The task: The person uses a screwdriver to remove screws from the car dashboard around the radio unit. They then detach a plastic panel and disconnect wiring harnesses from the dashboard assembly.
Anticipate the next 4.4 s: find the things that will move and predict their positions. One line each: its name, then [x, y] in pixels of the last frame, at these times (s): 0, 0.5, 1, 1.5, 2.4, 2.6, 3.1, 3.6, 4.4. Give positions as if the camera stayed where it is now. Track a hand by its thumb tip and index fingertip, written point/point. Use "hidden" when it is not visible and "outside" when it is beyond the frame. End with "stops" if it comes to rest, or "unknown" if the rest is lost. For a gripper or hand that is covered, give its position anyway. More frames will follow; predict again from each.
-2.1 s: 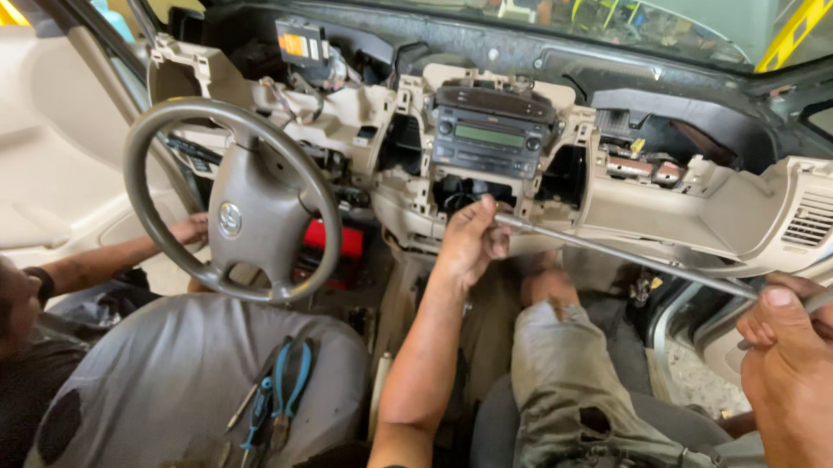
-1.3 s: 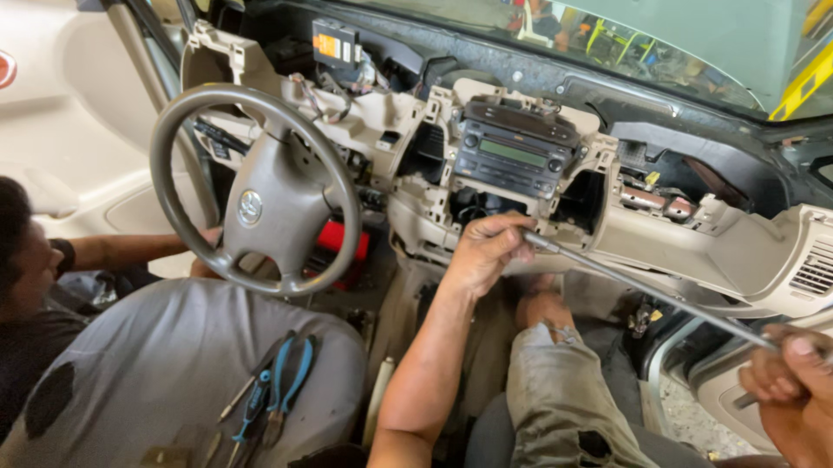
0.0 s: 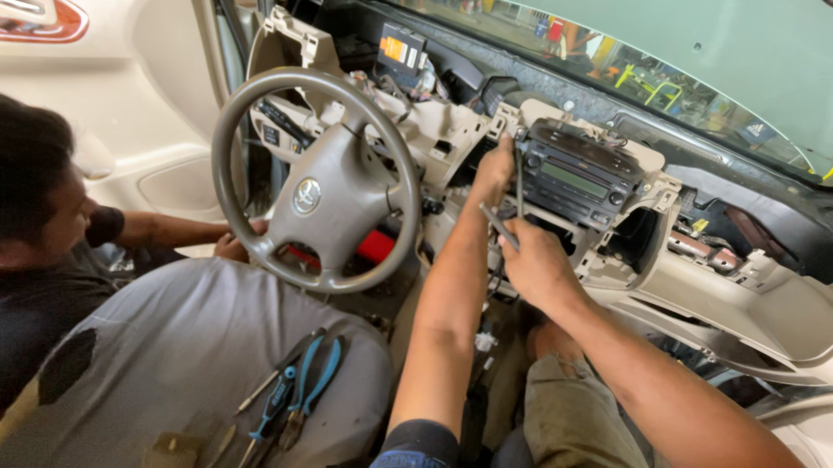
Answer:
long metal T-handle socket wrench: [519, 192] [513, 191] [516, 191] [501, 178] [500, 184] [487, 205] [505, 197] [513, 182] [503, 199]
left hand: [509, 123]/[526, 157] [509, 121]/[523, 163] [519, 177]/[515, 160] [505, 195]/[503, 184] [501, 191]/[501, 171] [498, 193]/[500, 172] [510, 195]/[507, 168] stops
right hand: [502, 238]/[503, 232] [491, 225]/[491, 226] [514, 239]/[518, 235] [469, 217]/[493, 192] [491, 197]/[500, 190] [490, 204]/[488, 184] [545, 224]/[532, 203] [507, 204]/[529, 212] [508, 216]/[521, 210]

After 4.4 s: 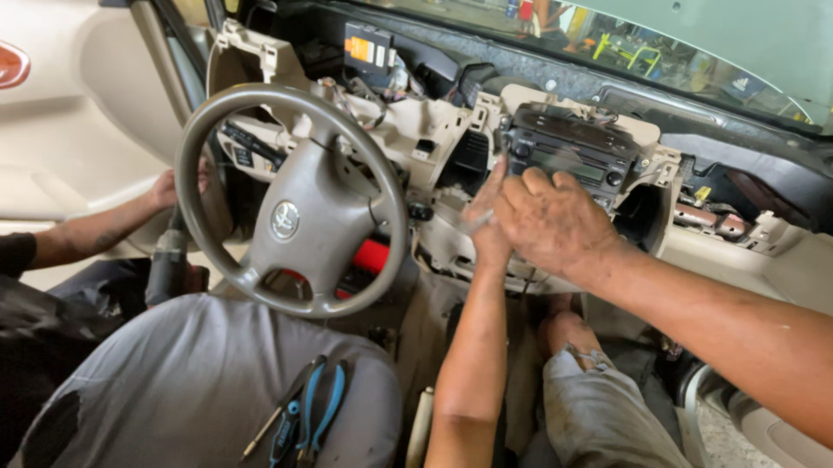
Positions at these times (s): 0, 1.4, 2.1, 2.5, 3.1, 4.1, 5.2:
long metal T-handle socket wrench: [495, 195] [497, 178] [494, 173] [506, 172] [503, 192] [510, 181] [639, 308]
left hand: [507, 187]/[501, 164] [520, 185]/[500, 159] [495, 179]/[505, 164] [506, 183]/[503, 158] [514, 178]/[508, 158] [520, 187]/[510, 160] [609, 314]/[601, 292]
right hand: [503, 215]/[516, 206] [510, 212]/[528, 213] [508, 218]/[492, 193] [498, 218]/[521, 224] [507, 207]/[541, 191] [507, 205]/[532, 218] [686, 331]/[691, 356]

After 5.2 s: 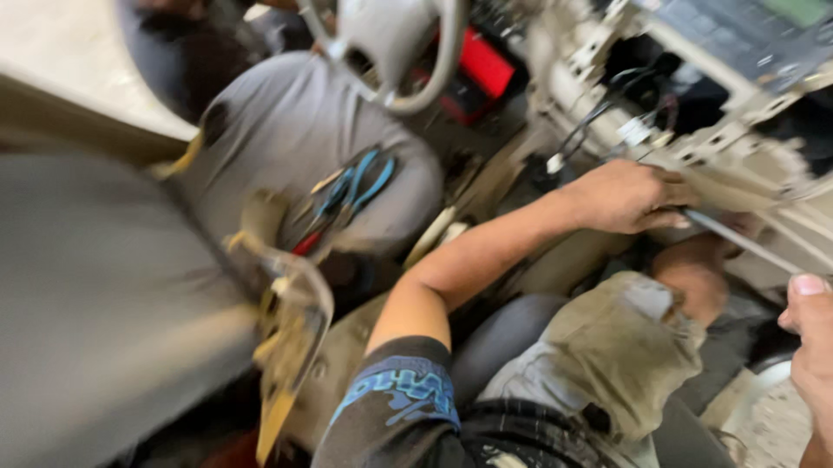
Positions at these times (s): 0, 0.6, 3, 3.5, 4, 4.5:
long metal T-handle socket wrench: [748, 244] [645, 346] hidden hidden [748, 457] [710, 406]
blue and black flathead screwdriver: hidden hidden hidden hidden [529, 155] [665, 195]
left hand: [684, 230]/[698, 203] [336, 176]/[335, 170] [410, 162]/[391, 161] [447, 139]/[432, 126] [500, 156]/[489, 132] [557, 187]/[571, 165]
right hand: [802, 300]/[785, 327] [721, 405]/[712, 416] unknown

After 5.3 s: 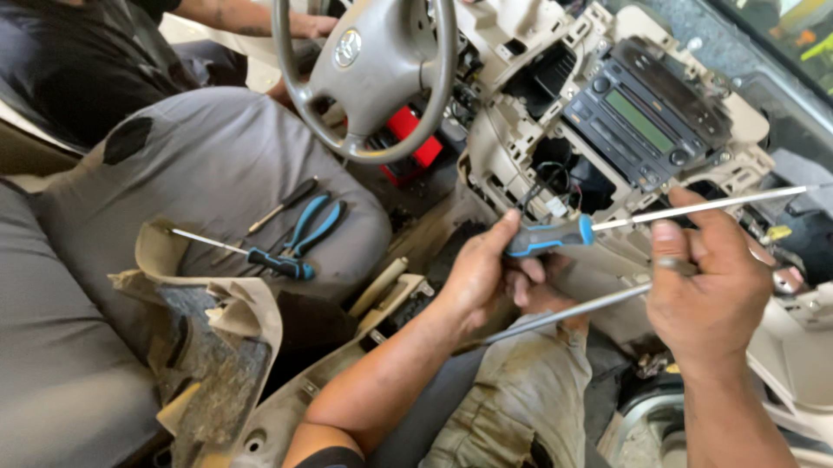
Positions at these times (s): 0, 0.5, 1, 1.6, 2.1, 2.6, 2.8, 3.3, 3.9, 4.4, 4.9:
long metal T-handle socket wrench: [566, 313] [535, 328] [615, 368] [589, 363] [591, 379] [594, 381] [593, 382] stops
blue and black flathead screwdriver: [586, 230] [561, 257] [516, 241] [503, 224] [498, 223] [497, 219] [496, 215] [478, 199] [479, 204] stops
left hand: [509, 213]/[540, 256] [553, 254]/[554, 277] [512, 215]/[527, 248] [501, 192]/[517, 245] [495, 191]/[510, 242] [493, 190]/[502, 220] [491, 187]/[501, 214] [477, 183]/[493, 180] [475, 188]/[490, 186] stops
right hand: [658, 222]/[673, 201] [594, 236]/[604, 234] [660, 314]/[677, 299] [604, 289]/[616, 280] [620, 303]/[635, 308] [624, 312]/[637, 314] [625, 314]/[637, 315] [627, 319]/[639, 322] [624, 320]/[638, 329] stops

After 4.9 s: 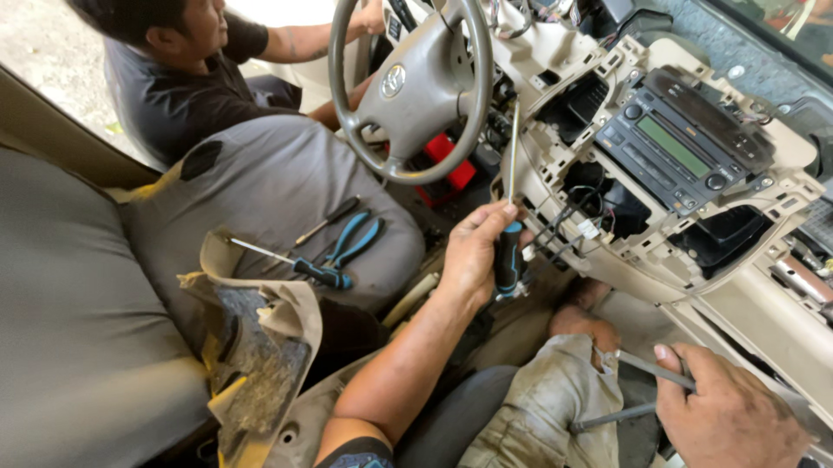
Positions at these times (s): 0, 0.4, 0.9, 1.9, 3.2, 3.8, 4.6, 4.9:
long metal T-handle socket wrench: [627, 413] [628, 413] [626, 411] [622, 410] [627, 415] [654, 426] [528, 440] [528, 440]
blue and black flathead screwdriver: [509, 226] [511, 231] [512, 231] [519, 232] [511, 244] [356, 206] [315, 246] [370, 202]
blue and black Phillips screwdriver: [297, 264] [297, 264] [297, 264] [297, 264] [297, 264] [297, 264] [326, 268] [380, 225]
left hand: [508, 210]/[516, 206] [509, 210]/[519, 211] [506, 210]/[521, 215] [513, 208]/[531, 217] [526, 219]/[532, 231] [346, 209]/[332, 209] [317, 246]/[309, 248] [379, 193]/[370, 177]
right hand: [663, 349]/[678, 355] [667, 352]/[683, 358] [664, 354]/[680, 358] [660, 355]/[675, 356] [670, 361]/[686, 371] [675, 374]/[679, 372] [599, 423]/[604, 407] [603, 408]/[595, 372]

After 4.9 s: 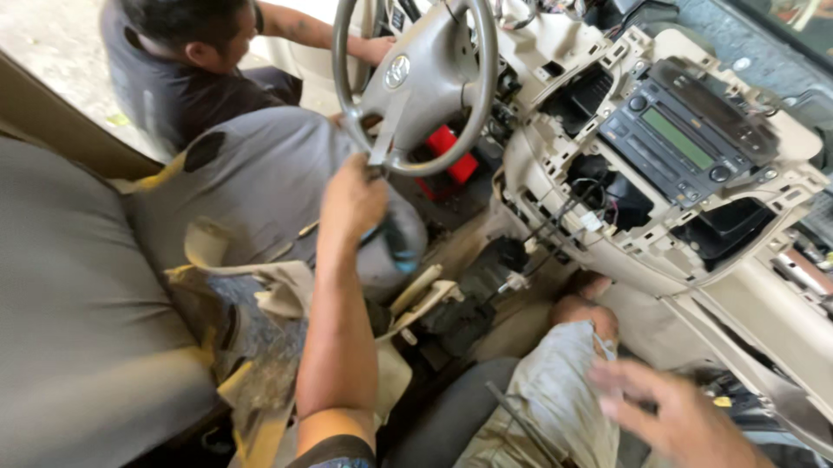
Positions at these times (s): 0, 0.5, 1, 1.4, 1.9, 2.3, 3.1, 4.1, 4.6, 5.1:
blue and black flathead screwdriver: [374, 192] [544, 245] [554, 236] [548, 236] [552, 245] [544, 244] [544, 245] [554, 250] [568, 269] [569, 271]
blue and black Phillips screwdriver: [385, 212] [566, 261] [592, 244] [572, 245] [580, 265] [569, 263] [570, 264] [582, 256] [589, 271] [590, 268]
left hand: [383, 183]/[374, 168] [571, 238]/[579, 226] [558, 244]/[563, 200] [553, 240]/[558, 201] [562, 257]/[555, 213] [556, 258]/[548, 213] [554, 259]/[548, 219] [565, 261]/[564, 218] [589, 285]/[584, 232] [591, 290]/[587, 237]
right hand: [602, 397]/[595, 362] [563, 267]/[566, 226] [595, 255]/[602, 211] [573, 258]/[607, 206] [573, 270]/[630, 221] [565, 270]/[619, 223] [559, 269]/[608, 225] [581, 265]/[614, 225] [667, 209]/[659, 188] [685, 174]/[673, 167]

